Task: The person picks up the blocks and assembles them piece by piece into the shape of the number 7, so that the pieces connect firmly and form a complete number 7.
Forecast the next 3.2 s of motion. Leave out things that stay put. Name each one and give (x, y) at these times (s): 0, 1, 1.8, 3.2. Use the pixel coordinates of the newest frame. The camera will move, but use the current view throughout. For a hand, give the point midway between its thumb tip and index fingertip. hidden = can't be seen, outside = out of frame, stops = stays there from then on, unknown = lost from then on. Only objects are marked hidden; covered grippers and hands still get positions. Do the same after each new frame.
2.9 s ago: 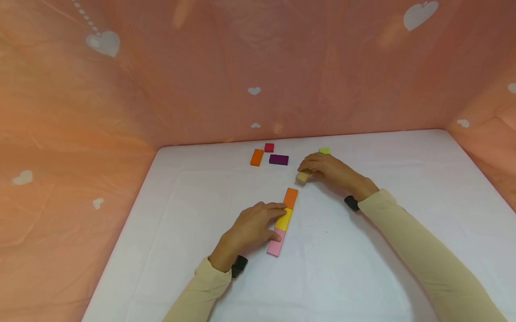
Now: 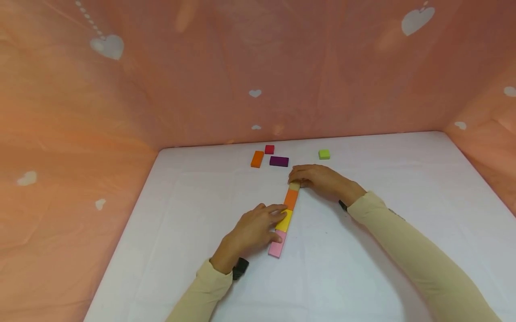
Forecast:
right hand: (290, 186) (290, 187) (290, 187) (321, 155)

